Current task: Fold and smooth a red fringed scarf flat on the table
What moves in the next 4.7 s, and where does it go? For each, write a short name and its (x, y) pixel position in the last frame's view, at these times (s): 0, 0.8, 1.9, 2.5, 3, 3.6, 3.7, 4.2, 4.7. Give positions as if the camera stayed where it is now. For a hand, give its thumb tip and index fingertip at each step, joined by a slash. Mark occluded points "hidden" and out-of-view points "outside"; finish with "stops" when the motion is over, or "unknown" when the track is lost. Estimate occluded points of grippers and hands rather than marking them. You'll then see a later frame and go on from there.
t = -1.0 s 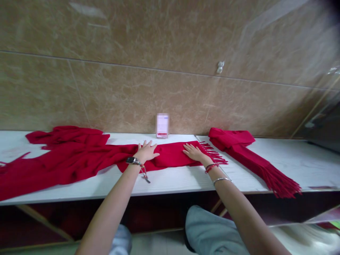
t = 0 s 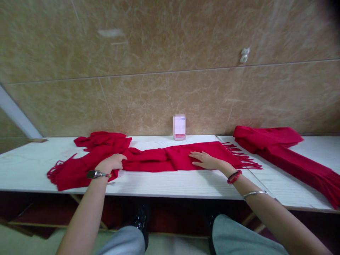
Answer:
red fringed scarf: (146, 159) (148, 157) (146, 158) (149, 156) (150, 155) (153, 158) (153, 157) (156, 157) (156, 157)
left hand: (120, 161)/(129, 156) (126, 145)/(132, 143) (173, 166)/(177, 163) (172, 161)/(177, 160) (175, 162)/(179, 159) (190, 159)/(192, 159) (190, 159)/(190, 159) (198, 160)/(201, 160) (194, 158)/(198, 161)
right hand: (191, 163)/(188, 156) (191, 162)/(187, 155) (195, 170)/(187, 159) (209, 167)/(196, 159) (204, 162)/(200, 161) (208, 164)/(202, 154) (211, 162)/(205, 155) (213, 158)/(211, 159) (221, 158)/(221, 161)

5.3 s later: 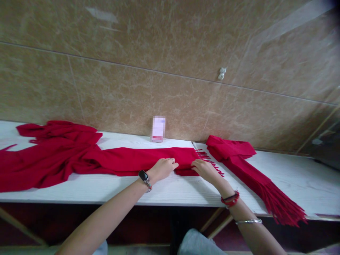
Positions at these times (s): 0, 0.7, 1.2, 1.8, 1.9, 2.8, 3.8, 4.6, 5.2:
left hand: (172, 168)/(174, 169) (171, 169)/(176, 169) (173, 175)/(182, 171) (172, 175)/(174, 166) (171, 173)/(173, 166) (162, 161)/(159, 154) (160, 162)/(158, 157) (158, 161)/(155, 154) unknown
right hand: (194, 167)/(192, 169) (202, 167)/(200, 170) (190, 159)/(185, 159) (184, 164)/(180, 156) (177, 162)/(177, 152) (167, 155)/(166, 148) (171, 153)/(170, 147) (191, 151)/(191, 147) (171, 157)/(168, 151)

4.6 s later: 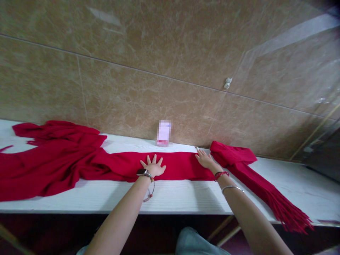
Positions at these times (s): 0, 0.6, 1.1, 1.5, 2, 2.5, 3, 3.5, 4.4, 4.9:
right hand: (196, 156)/(196, 152) (177, 161)/(174, 156) (199, 158)/(196, 154) (177, 168)/(174, 161) (204, 164)/(202, 158) (165, 161)/(163, 155) (193, 158)/(191, 155) (180, 162)/(180, 154) (199, 176)/(192, 170) (198, 173)/(191, 168)

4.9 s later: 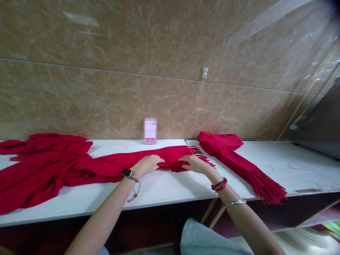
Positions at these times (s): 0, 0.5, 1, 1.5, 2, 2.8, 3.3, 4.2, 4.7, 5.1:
left hand: (158, 164)/(165, 162) (159, 164)/(162, 163) (163, 163)/(165, 165) (161, 163)/(164, 164) (162, 166)/(165, 167) (165, 168)/(169, 167) (164, 167)/(171, 163) (164, 150)/(165, 144) (160, 153)/(161, 149) (170, 162)/(173, 156)
right hand: (183, 165)/(177, 162) (181, 163)/(181, 165) (177, 164)/(175, 161) (171, 164)/(171, 166) (172, 164)/(171, 166) (174, 169)/(171, 171) (176, 168)/(172, 170) (176, 167)/(172, 170) (176, 167)/(171, 170) (177, 165)/(172, 167)

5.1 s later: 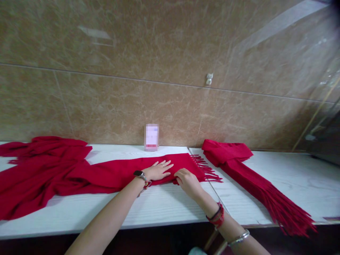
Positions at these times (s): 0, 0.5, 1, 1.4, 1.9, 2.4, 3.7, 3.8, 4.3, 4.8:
left hand: (171, 172)/(174, 165) (170, 174)/(173, 166) (178, 185)/(180, 171) (176, 175)/(178, 165) (174, 185)/(174, 170) (165, 178)/(169, 177) (167, 181)/(173, 182) (167, 181)/(172, 182) (169, 179)/(177, 174) (172, 172)/(178, 166)
right hand: (178, 177)/(174, 178) (184, 177)/(181, 180) (197, 178)/(193, 181) (194, 171)/(192, 174) (183, 177)/(180, 177) (180, 181)/(177, 179) (176, 181)/(178, 185) stops

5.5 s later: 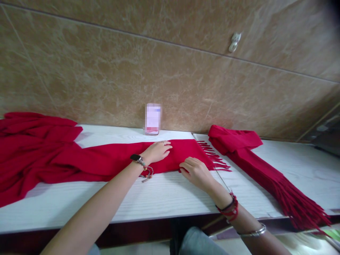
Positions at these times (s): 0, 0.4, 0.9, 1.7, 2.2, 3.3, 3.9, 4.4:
left hand: (169, 152)/(172, 149) (167, 173)/(174, 165) (160, 172)/(168, 169) (146, 169)/(159, 166) (153, 169)/(157, 170) (163, 166)/(175, 164) (163, 153)/(164, 145) (167, 158)/(172, 153)
right hand: (181, 168)/(181, 171) (182, 169)/(181, 172) (185, 164)/(182, 165) (173, 168)/(171, 170) (171, 169)/(173, 174) (174, 172)/(173, 176) (174, 173)/(170, 174) (175, 165)/(172, 158)

